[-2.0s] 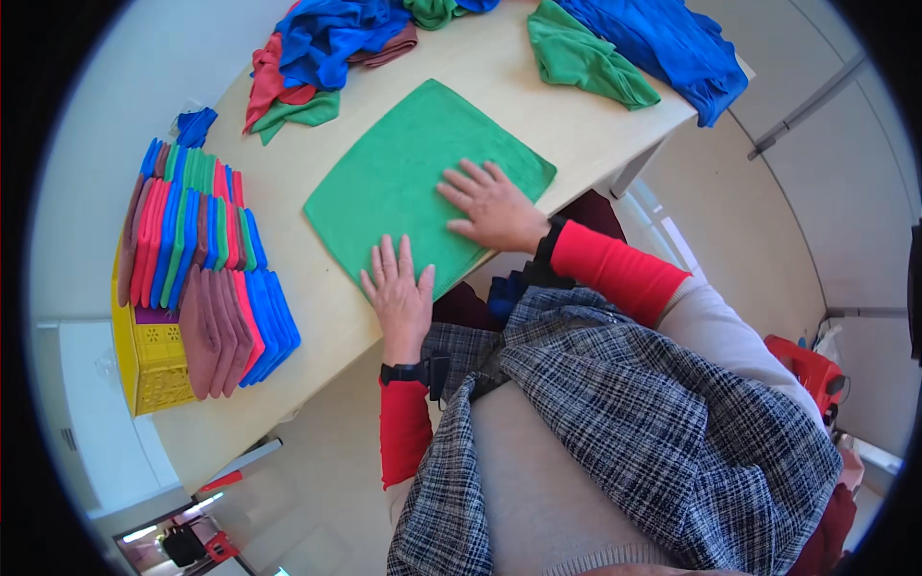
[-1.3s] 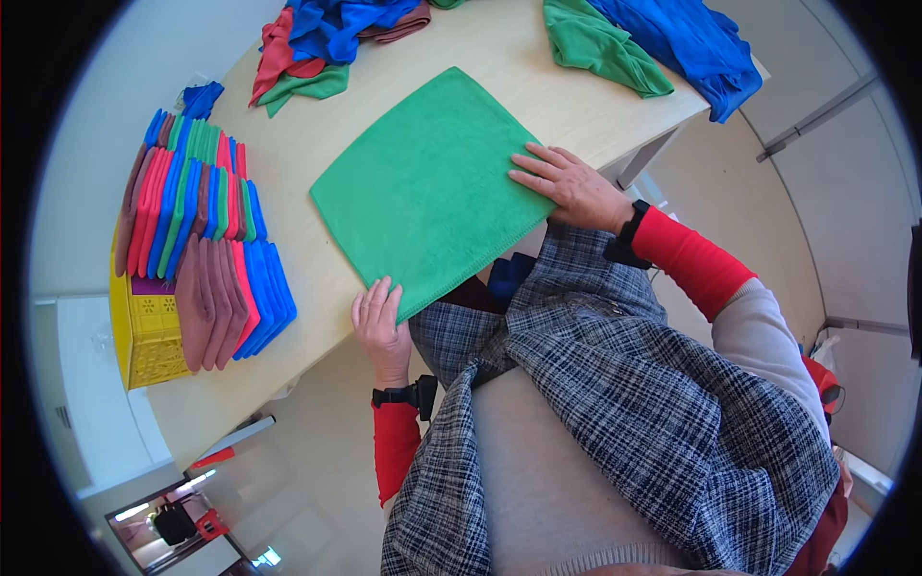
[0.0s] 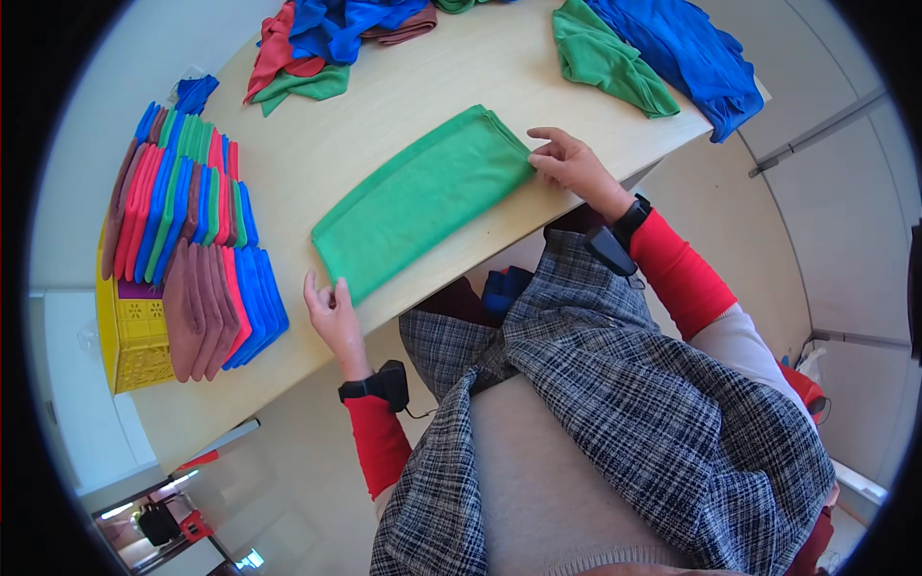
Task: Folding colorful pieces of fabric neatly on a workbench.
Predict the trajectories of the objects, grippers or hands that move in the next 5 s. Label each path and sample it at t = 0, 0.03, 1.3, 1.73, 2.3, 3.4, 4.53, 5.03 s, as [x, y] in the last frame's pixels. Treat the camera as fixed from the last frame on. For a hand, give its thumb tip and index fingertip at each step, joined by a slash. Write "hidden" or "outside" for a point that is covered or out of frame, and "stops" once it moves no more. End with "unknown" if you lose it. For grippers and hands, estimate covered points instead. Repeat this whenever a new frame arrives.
left hand: [340, 282]/[315, 270] [343, 283]/[316, 271] [355, 276]/[332, 255] [489, 179]/[495, 147] unknown
right hand: [531, 159]/[527, 135] [531, 161]/[526, 137] [534, 192]/[513, 172] [524, 181]/[502, 176] [551, 178]/[530, 185] [463, 181]/[467, 141] unknown

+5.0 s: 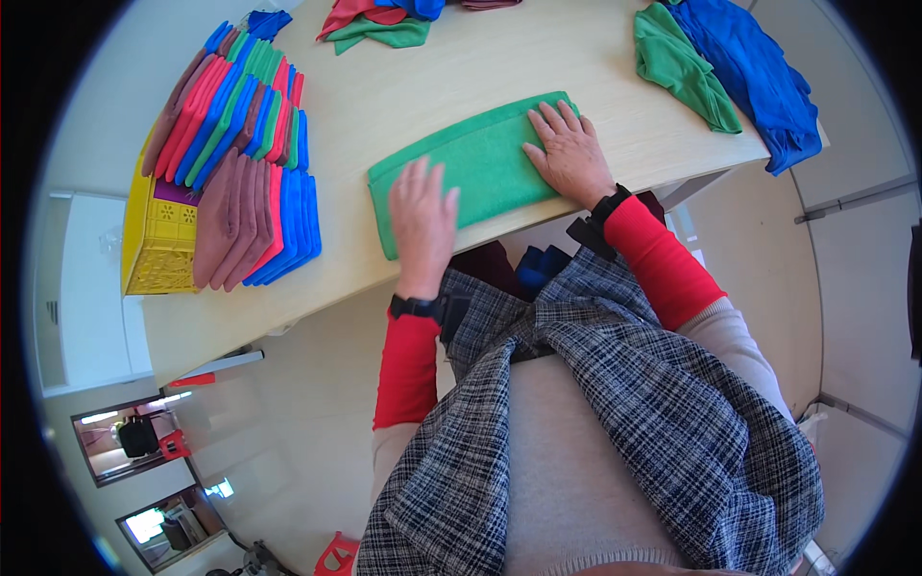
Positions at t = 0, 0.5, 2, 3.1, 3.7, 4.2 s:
left hand: [450, 190]/[432, 163] [431, 195]/[407, 167] [398, 187]/[387, 176] [429, 186]/[424, 160] [455, 196]/[434, 163] [421, 197]/[398, 170]
right hand: [529, 145]/[537, 111] [527, 147]/[535, 112] [551, 128]/[540, 110] [491, 160]/[489, 129] [512, 158]/[524, 120] [547, 143]/[557, 107]

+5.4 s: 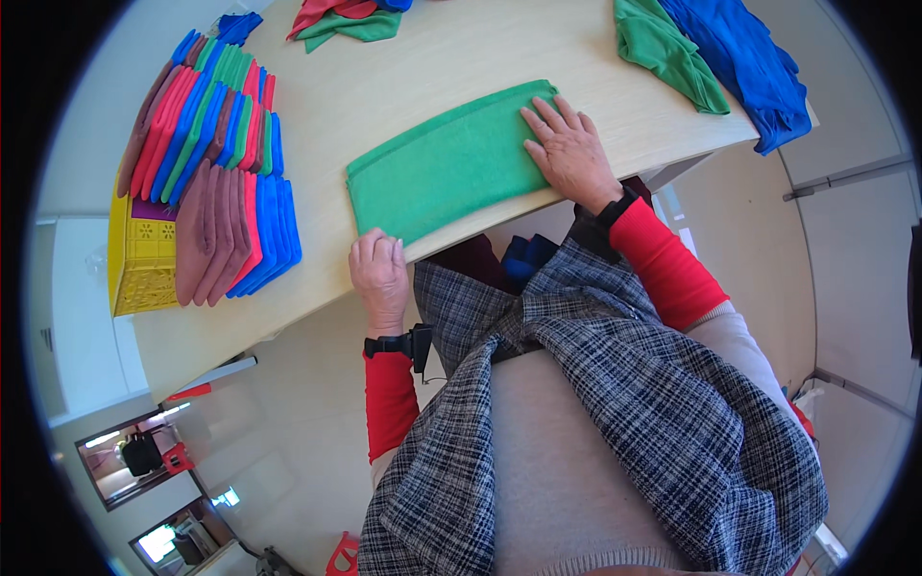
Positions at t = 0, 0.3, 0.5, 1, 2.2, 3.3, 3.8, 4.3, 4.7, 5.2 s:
green square cloth: [460, 161] [460, 161] [460, 161] [460, 161] [441, 166] [480, 148] [479, 157] stops
left hand: [399, 244]/[396, 243] [436, 225]/[430, 207] [480, 222]/[471, 195] [425, 232]/[418, 217] [335, 170]/[344, 153] [445, 160]/[432, 147] [463, 196]/[448, 157] [456, 215]/[441, 176] [438, 152]/[425, 130] [460, 224]/[448, 203]
right hand: [530, 143]/[528, 109] [513, 151]/[509, 111] [478, 184]/[468, 145] [560, 149]/[558, 111] [434, 248]/[432, 177] [475, 262]/[456, 217] [467, 251]/[458, 222] [453, 161]/[455, 122] unknown

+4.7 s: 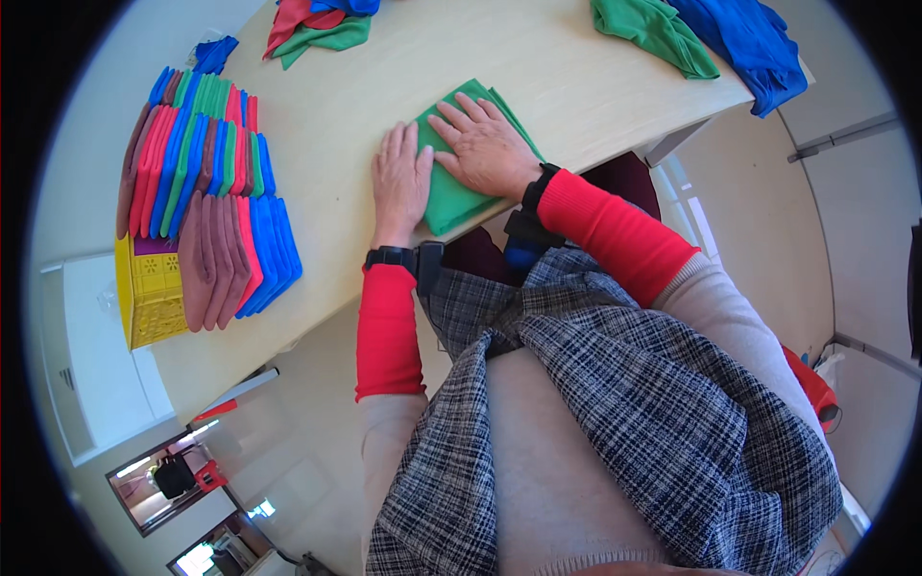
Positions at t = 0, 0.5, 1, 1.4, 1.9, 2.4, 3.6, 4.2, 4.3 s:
left hand: [423, 150]/[408, 129] [452, 220]/[437, 200] [446, 211]/[434, 193] [435, 209]/[428, 186] [429, 217]/[430, 193] [438, 223]/[440, 188] [436, 231]/[432, 198] [456, 209]/[448, 179] [456, 210]/[448, 179]

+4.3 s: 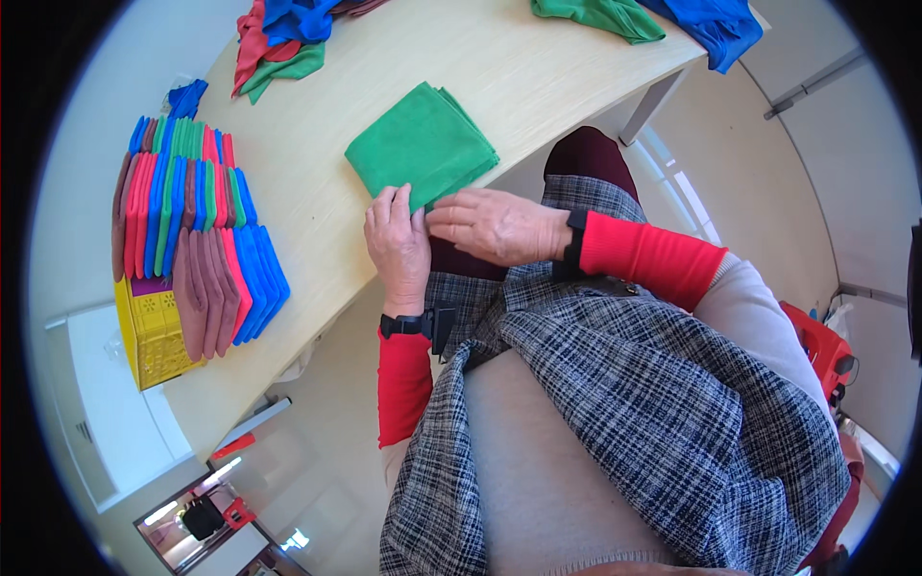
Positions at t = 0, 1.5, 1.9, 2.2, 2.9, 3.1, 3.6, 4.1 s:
left hand: [421, 213]/[407, 184] [407, 227]/[407, 193] [413, 231]/[411, 198] [418, 238]/[413, 206] [417, 164]/[381, 145] [424, 165]/[387, 146] [417, 179]/[384, 157] [415, 146]/[387, 127]
right hand: [462, 240]/[437, 224] [511, 132]/[495, 121] [380, 179]/[374, 143] [396, 167]/[393, 127] [410, 153]/[396, 120] [412, 149]/[399, 116] [404, 154]/[395, 120] [417, 150]/[402, 117]

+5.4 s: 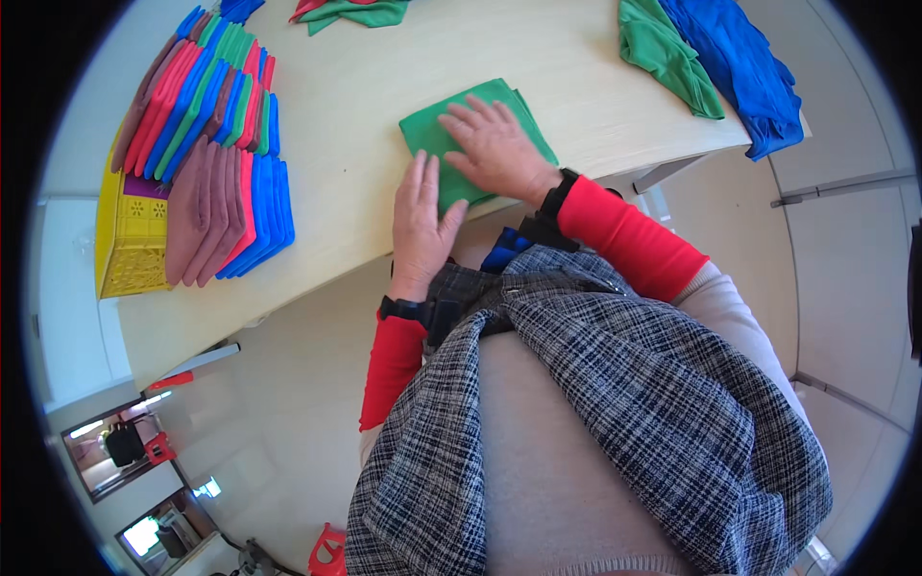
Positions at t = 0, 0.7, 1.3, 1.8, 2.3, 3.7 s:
green square cloth: [477, 147] [477, 147] [477, 147] [477, 147] [477, 147] [426, 188]
left hand: [456, 199]/[430, 159] [455, 217]/[445, 177] [456, 147]/[438, 118] [454, 153]/[433, 124] [478, 178]/[457, 141] [409, 263]/[406, 251]
right hand: [448, 156]/[444, 118] [483, 154]/[478, 116] [451, 141]/[447, 108] [489, 122]/[489, 90] [437, 165]/[433, 127] [455, 180]/[443, 136]

